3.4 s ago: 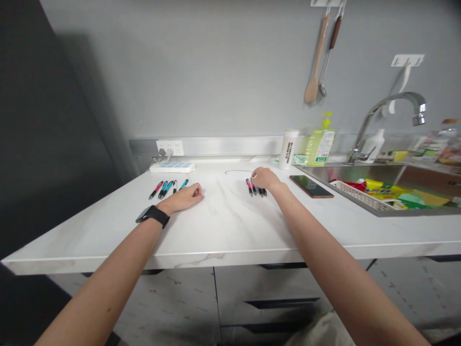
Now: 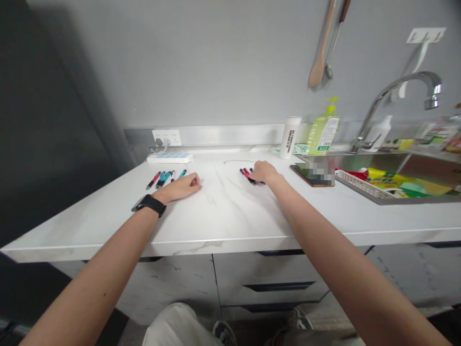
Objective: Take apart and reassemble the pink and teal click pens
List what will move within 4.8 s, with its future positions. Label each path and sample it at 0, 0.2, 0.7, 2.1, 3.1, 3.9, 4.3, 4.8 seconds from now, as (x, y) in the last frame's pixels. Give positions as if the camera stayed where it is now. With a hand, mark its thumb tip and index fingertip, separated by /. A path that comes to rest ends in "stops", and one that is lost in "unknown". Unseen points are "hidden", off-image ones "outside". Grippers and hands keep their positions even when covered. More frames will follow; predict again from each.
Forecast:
teal click pen (barrel): (182, 174) (182, 174) (182, 174) (182, 174) (190, 167) (229, 165) (225, 167) (225, 165)
black pen grip section: hidden hidden hidden (180, 180) hidden (223, 170) (216, 169) (216, 167)
left hand: (202, 187)/(198, 186) (202, 187)/(197, 186) (202, 187)/(199, 187) (251, 180)/(253, 176) (185, 173)/(182, 174) (222, 176)/(222, 175) (219, 170)/(215, 173) (216, 166)/(212, 170)
right hand: (251, 176)/(255, 173) (250, 176)/(255, 173) (260, 169)/(264, 167) (261, 173)/(264, 170) (242, 171)/(239, 171) (233, 158)/(233, 162) (233, 163)/(236, 165) (234, 166)/(234, 163)

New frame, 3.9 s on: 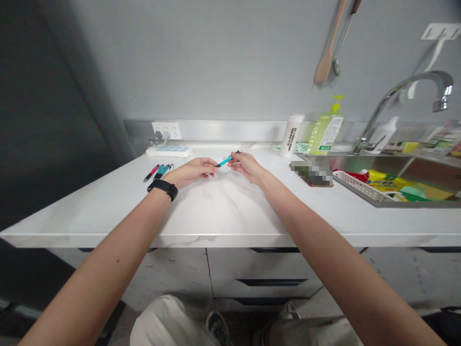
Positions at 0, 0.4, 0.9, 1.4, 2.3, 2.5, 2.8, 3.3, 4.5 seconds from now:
teal click pen (barrel): (226, 161) (222, 162) (222, 160) (222, 162) (224, 163) (224, 162) (234, 161) (234, 166) (215, 174)
black pen grip section: (219, 165) (213, 164) (213, 162) (211, 164) (214, 170) (211, 172) (206, 177) hidden (214, 171)
white pen ink refill: hidden hidden hidden hidden hidden hidden (219, 169) (215, 175) (223, 160)
left hand: (219, 171)/(219, 170) (216, 165)/(212, 168) (213, 161)/(210, 165) (216, 164)/(215, 168) (218, 169)/(219, 172) (218, 169)/(217, 174) (213, 174)/(212, 176) (208, 180)/(208, 179) (220, 167)/(220, 169)
right hand: (231, 154)/(231, 157) (231, 158)/(233, 161) (231, 162)/(232, 158) (231, 162)/(232, 158) (233, 158)/(233, 154) (234, 157)/(235, 152) (241, 156)/(242, 152) (238, 161)/(239, 156) (218, 163)/(217, 166)

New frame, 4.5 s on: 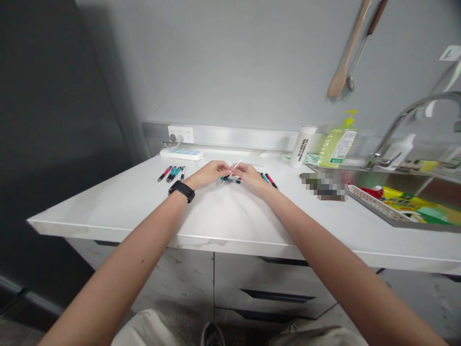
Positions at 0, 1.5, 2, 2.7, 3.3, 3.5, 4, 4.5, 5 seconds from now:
black pen grip section: (226, 176) hidden (219, 182) (218, 182) (217, 182) (216, 182) (219, 181) (222, 182) (220, 187)
white pen ink refill: (236, 166) (236, 174) (233, 181) hidden hidden hidden hidden hidden hidden
left hand: (233, 173)/(232, 174) (220, 183)/(219, 184) (213, 180)/(212, 178) (220, 182)/(219, 182) (223, 181)/(223, 179) (224, 181)/(223, 177) (228, 179)/(227, 176) (227, 175)/(224, 173) (221, 184)/(219, 179)
right hand: (231, 169)/(229, 171) (235, 173)/(232, 172) (237, 182)/(233, 180) (232, 181)/(228, 179) (230, 183)/(227, 184) (232, 177)/(229, 179) (232, 174)/(227, 174) (231, 185)/(234, 185) (241, 182)/(238, 180)

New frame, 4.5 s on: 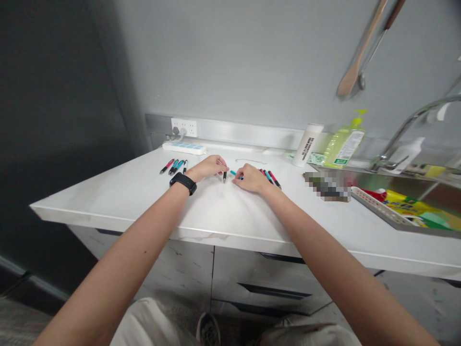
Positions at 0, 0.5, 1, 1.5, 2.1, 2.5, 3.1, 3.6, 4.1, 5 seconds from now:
teal click pen (barrel): (236, 174) (236, 174) (236, 174) (236, 174) (236, 174) (236, 174) (236, 174) (233, 172) (238, 165) (249, 155)
black pen grip section: (225, 177) (222, 182) (220, 182) (223, 175) (228, 175) (228, 174) (228, 174) (218, 169) (219, 167) (235, 169)
white pen ink refill: hidden hidden hidden (241, 169) (246, 152) (245, 154) (238, 161) (227, 165) (227, 165) hidden
left hand: (230, 170)/(227, 168) (224, 179)/(221, 174) (222, 177)/(221, 174) (225, 175)/(227, 176) (230, 176)/(234, 173) (230, 175)/(233, 171) (232, 172)/(235, 170) (215, 172)/(221, 169) (216, 171)/(221, 169) (236, 177)/(236, 172)
right hand: (233, 180)/(236, 181) (244, 178)/(241, 176) (235, 181)/(236, 181) (244, 170)/(240, 170) (243, 155)/(245, 154) (244, 155)/(245, 153) (244, 159)/(245, 148) (244, 173)/(238, 172) (249, 164)/(242, 163) (248, 154)/(252, 147)

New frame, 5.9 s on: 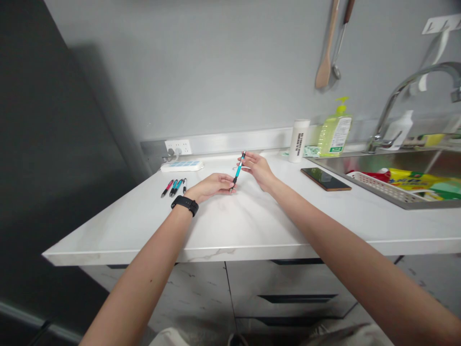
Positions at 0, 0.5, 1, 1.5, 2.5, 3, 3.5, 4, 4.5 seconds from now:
teal click pen (barrel): (239, 168) (242, 165) (243, 164) (243, 164) (240, 167) (247, 162) (252, 157) (254, 157) (249, 160)
right hand: (240, 160)/(242, 155) (244, 157)/(249, 152) (246, 155)/(252, 151) (243, 156)/(244, 155) (240, 161)/(239, 159) (249, 153)/(249, 153) (255, 149)/(255, 148) (253, 155)/(258, 148) (250, 153)/(254, 148)

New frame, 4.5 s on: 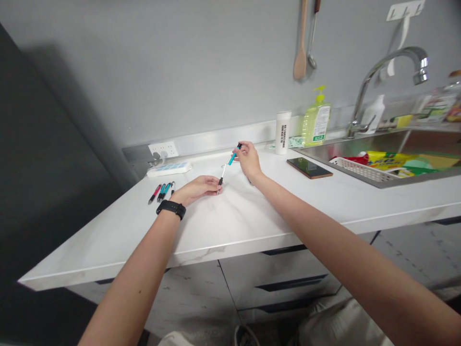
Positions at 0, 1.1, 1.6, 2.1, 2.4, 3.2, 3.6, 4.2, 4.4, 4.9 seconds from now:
black pen grip section: (220, 182) (221, 179) (220, 175) (224, 173) (224, 172) (222, 172) (224, 171) (223, 174) (222, 175) (226, 179)
right hand: (235, 149)/(238, 144) (226, 153)/(232, 148) (227, 152)/(230, 147) (231, 148)/(235, 144) (231, 148)/(235, 144) (230, 147)/(234, 144) (231, 147)/(232, 149) (228, 150)/(227, 150) (226, 152)/(226, 152) (229, 151)/(230, 152)

